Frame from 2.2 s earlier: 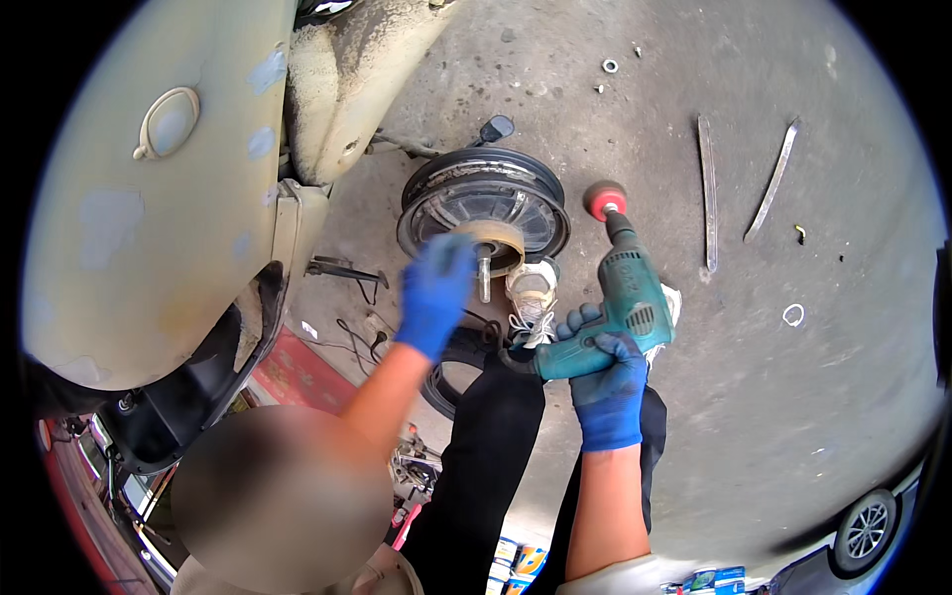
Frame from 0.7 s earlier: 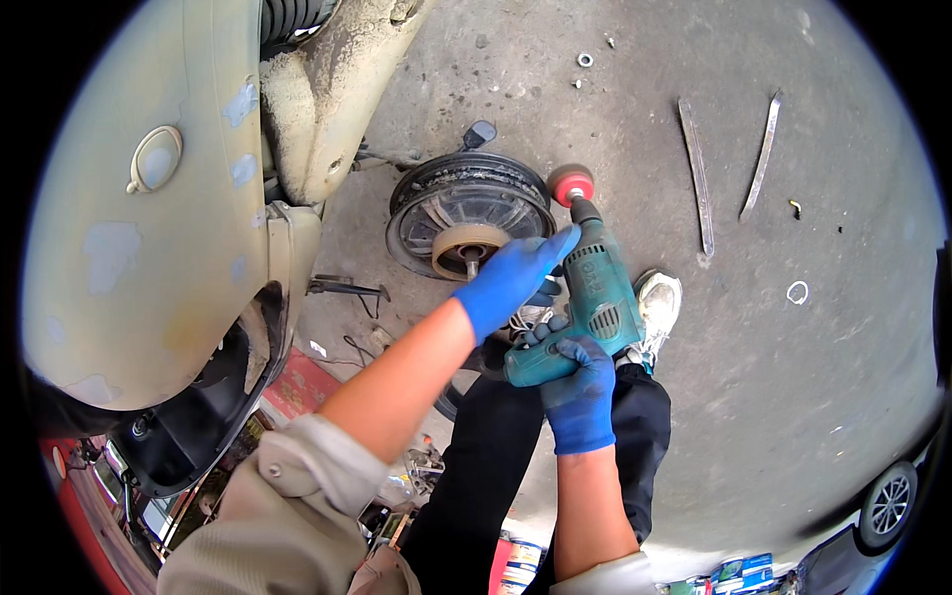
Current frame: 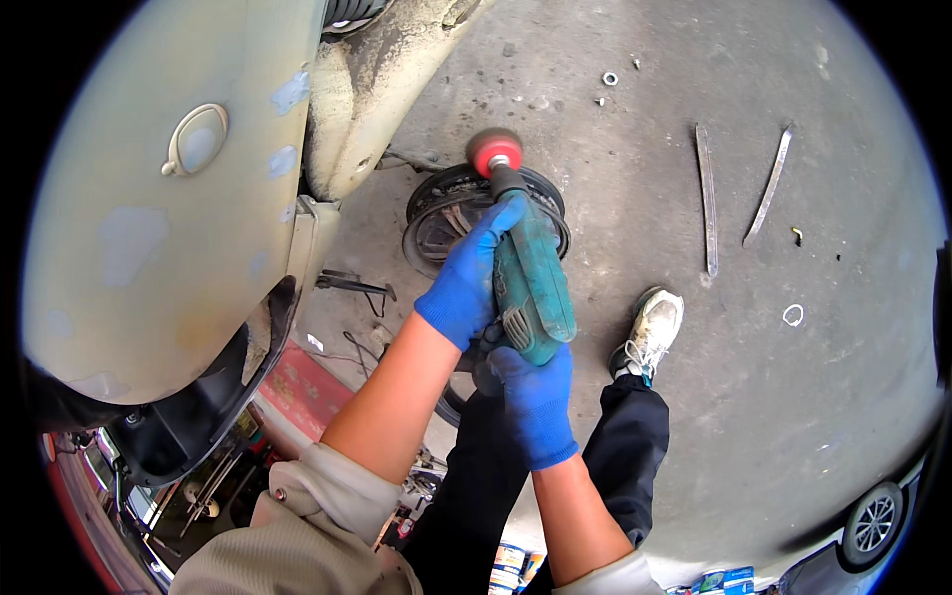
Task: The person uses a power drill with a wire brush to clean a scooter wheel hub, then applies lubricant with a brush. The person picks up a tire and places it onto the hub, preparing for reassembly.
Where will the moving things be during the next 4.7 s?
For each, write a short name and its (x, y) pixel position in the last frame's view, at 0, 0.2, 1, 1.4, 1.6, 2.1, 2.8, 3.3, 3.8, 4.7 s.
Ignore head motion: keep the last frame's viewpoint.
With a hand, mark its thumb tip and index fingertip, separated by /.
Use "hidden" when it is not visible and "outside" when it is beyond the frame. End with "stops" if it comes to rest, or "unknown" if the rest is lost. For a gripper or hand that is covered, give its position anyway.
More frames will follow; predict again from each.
teal power drill with red wire brush: (528, 268) (575, 273) (557, 274) (545, 277) (481, 272) (538, 280) (587, 298) (462, 273) (662, 289) (604, 305)
left hand: (518, 201)/(540, 212) (564, 215)/(581, 234) (549, 216)/(573, 234) (531, 215)/(565, 236) (462, 208)/(509, 228) (519, 210)/(565, 235) (582, 242)/(597, 261) (422, 212)/(485, 219) (411, 259)/(398, 253) (611, 252)/(609, 270)
right hand: (496, 351)/(510, 309) (526, 350)/(538, 321) (511, 351)/(527, 321) (501, 361)/(540, 313) (453, 352)/(506, 293) (501, 352)/(545, 305) (540, 352)/(555, 330) (457, 351)/(492, 282) (640, 343)/(630, 302) (557, 355)/(565, 332)

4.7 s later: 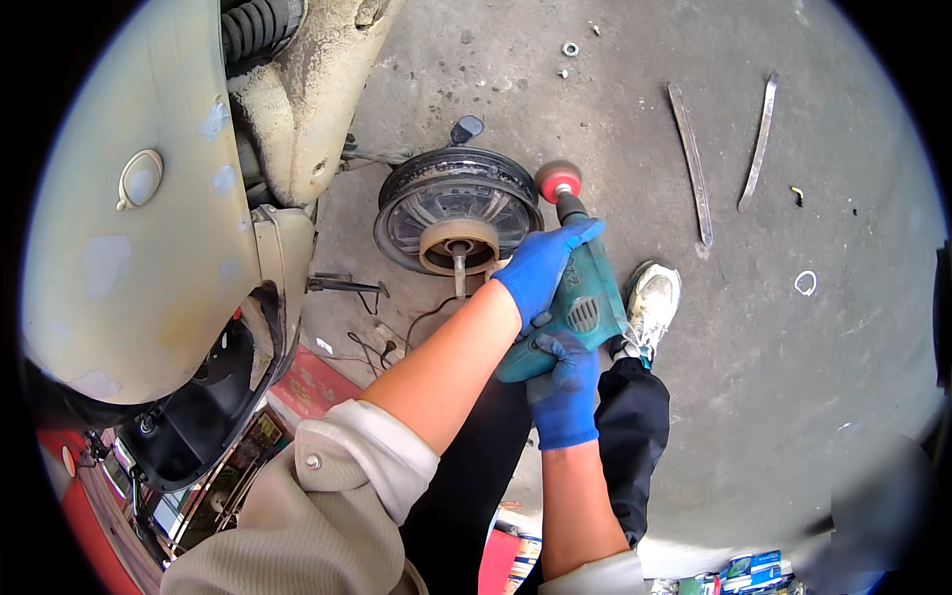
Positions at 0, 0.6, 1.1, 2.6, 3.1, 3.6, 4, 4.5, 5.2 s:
teal power drill with red wire brush: (588, 286) (488, 251) (550, 258) (461, 258) (555, 271) (595, 275) (629, 264) (591, 270) (551, 269)
black scooter wheel hub: (458, 214) (458, 214) (458, 214) (458, 214) (458, 214) (458, 214) (458, 217) (459, 215) (427, 213)
left hand: (591, 229)/(593, 248) (459, 187)/(497, 200) (531, 195)/(556, 211) (421, 202)/(481, 205) (534, 216)/(563, 228) (519, 233)/(518, 223) (386, 249)/(374, 235) (421, 202)/(420, 184) (543, 205)/(563, 223)
right hand: (540, 341)/(549, 317) (459, 336)/(493, 286) (505, 328)/(525, 296) (449, 335)/(484, 276) (511, 343)/(539, 309) (547, 337)/(557, 298) (595, 327)/(595, 281) (556, 335)/(552, 302) (513, 332)/(522, 310)

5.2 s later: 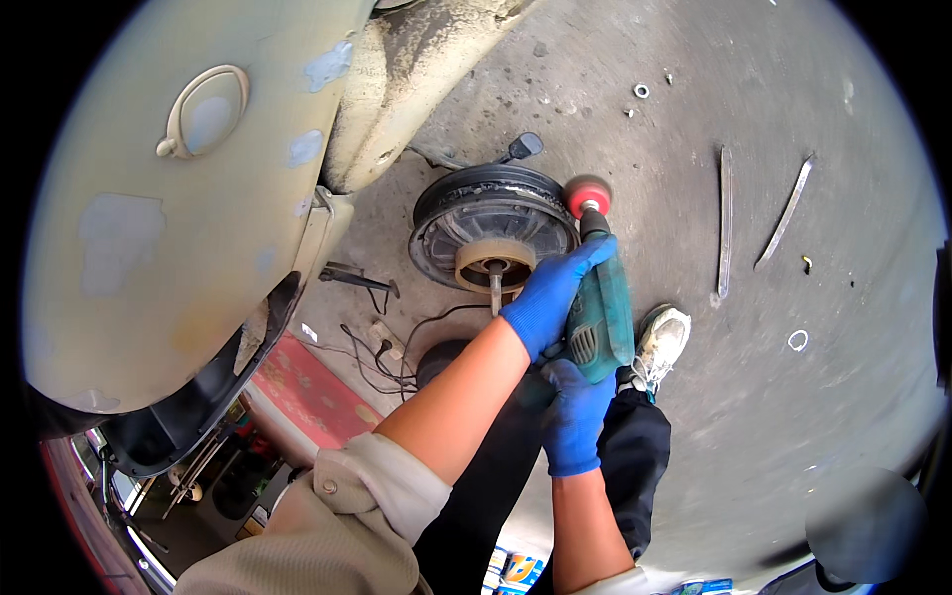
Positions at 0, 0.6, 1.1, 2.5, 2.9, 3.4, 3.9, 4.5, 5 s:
teal power drill with red wire brush: (599, 305) (564, 289) (494, 281) (518, 282) (418, 301) (661, 307) (644, 309) (622, 312) (596, 288)
left hand: (603, 242)/(612, 261) (549, 215)/(576, 237) (465, 209)/(514, 227) (499, 213)/(554, 237) (382, 248)/(448, 242) (423, 252)/(412, 251) (453, 210)/(439, 195) (471, 286)/(452, 301) (478, 253)/(505, 270)
right hand: (555, 361)/(566, 340) (516, 366)/(551, 320) (472, 361)/(523, 299) (483, 355)/(539, 306) (413, 364)/(463, 298) (635, 377)/(633, 325) (618, 362)/(615, 323) (584, 371)/(592, 334) (546, 368)/(557, 334)

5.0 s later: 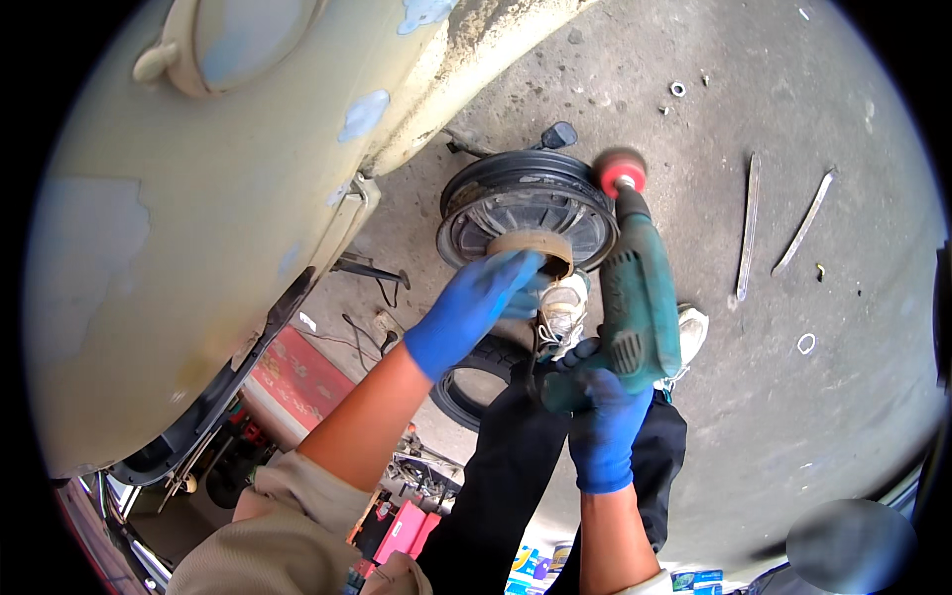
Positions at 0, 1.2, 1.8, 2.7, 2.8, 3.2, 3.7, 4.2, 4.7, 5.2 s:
teal power drill with red wire brush: (640, 293) (565, 283) (766, 327) (805, 334) (804, 331) (795, 318) (789, 309) (751, 300) (672, 372) (635, 336)
black scooter wheel hub: (527, 216) (527, 216) (543, 249) (523, 270) (534, 269) (553, 213) (573, 197) (570, 188) stops
left hand: (521, 250)/(543, 268) (508, 216)/(509, 221) (544, 256)/(541, 190) (493, 222)/(470, 244) (506, 211)/(493, 236) (537, 137)/(484, 168) (566, 105)/(506, 143) (721, 238)/(697, 278) (723, 341)/(690, 355) (683, 292)/(664, 305)
right hand: (588, 374)/(597, 338) (547, 396)/(549, 332) (749, 384)/(738, 332) (777, 388)/(773, 349) (776, 385)/(772, 346) (770, 376)/(770, 337) (763, 366)/(767, 331) (724, 361)/(738, 326) (607, 411)/(630, 383) (558, 362)/(585, 341)

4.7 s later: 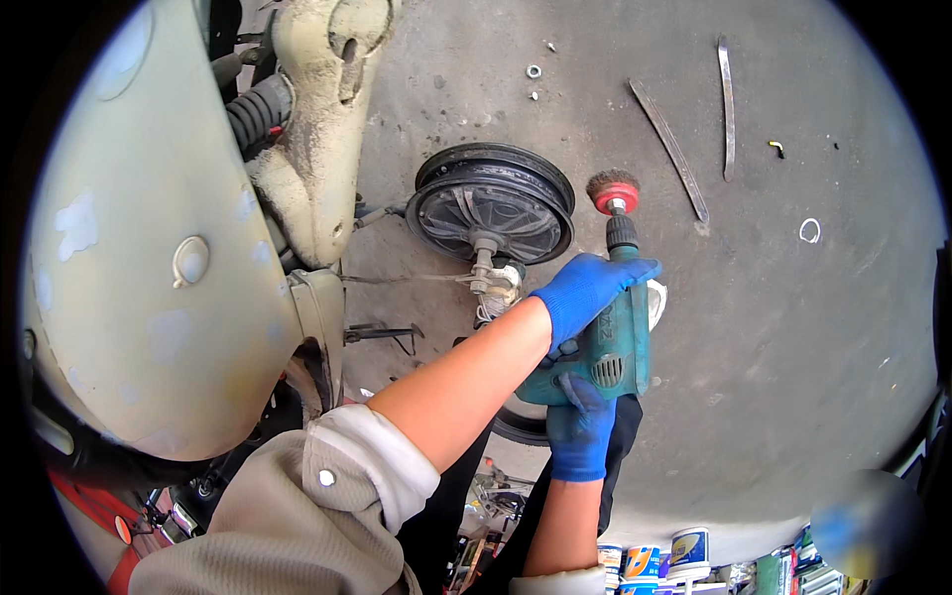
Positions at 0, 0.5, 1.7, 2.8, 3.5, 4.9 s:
teal power drill with red wire brush: (619, 320) (576, 302) (495, 268) (574, 295) (536, 275) (524, 270)
left hand: (654, 268)/(639, 297) (596, 242)/(596, 262) (493, 193)/(528, 222) (577, 229)/(588, 249) (526, 197)/(568, 228) (504, 194)/(556, 219)
right hand: (567, 378)/(586, 346) (514, 350)/(536, 324) (469, 342)/(526, 286) (518, 352)/(557, 321) (491, 336)/(556, 288) (488, 339)/(544, 287)

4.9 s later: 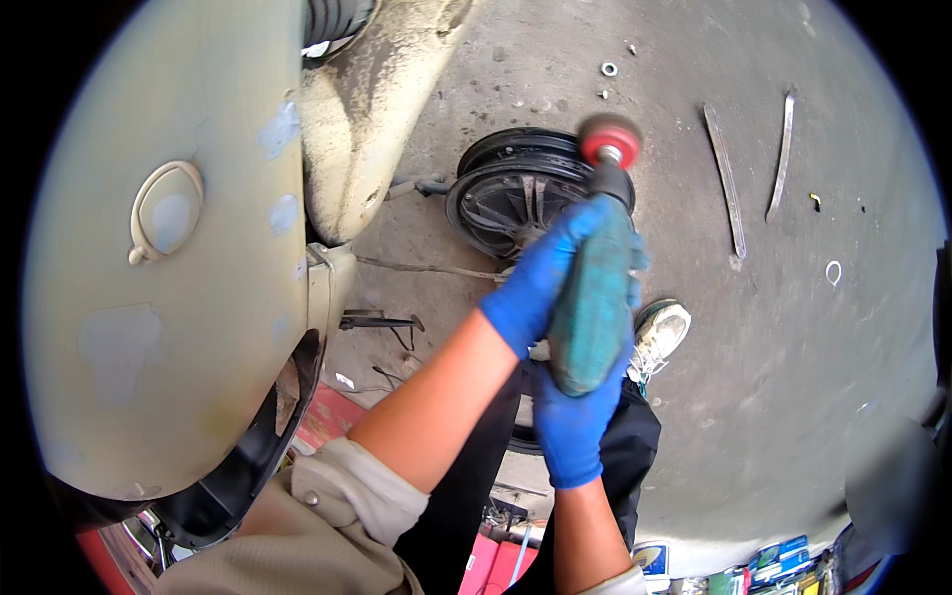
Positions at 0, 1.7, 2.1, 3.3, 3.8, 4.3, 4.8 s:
teal power drill with red wire brush: (597, 287) (694, 324) (687, 318) (659, 291) (656, 288) (675, 309) (621, 280)
black scooter wheel hub: (533, 196) (585, 205) (573, 197) stops
left hand: (595, 198)/(633, 236) (597, 174)/(584, 164) (705, 246)/(696, 260) (673, 207)/(679, 243) (666, 206)/(673, 236) (698, 243)/(688, 265) (646, 201)/(654, 233)
right hand: (541, 358)/(613, 309) (655, 377)/(657, 328) (641, 375)/(657, 333) (606, 369)/(659, 317) (601, 371)/(646, 318) (620, 360)/(641, 328) (558, 358)/(619, 313)

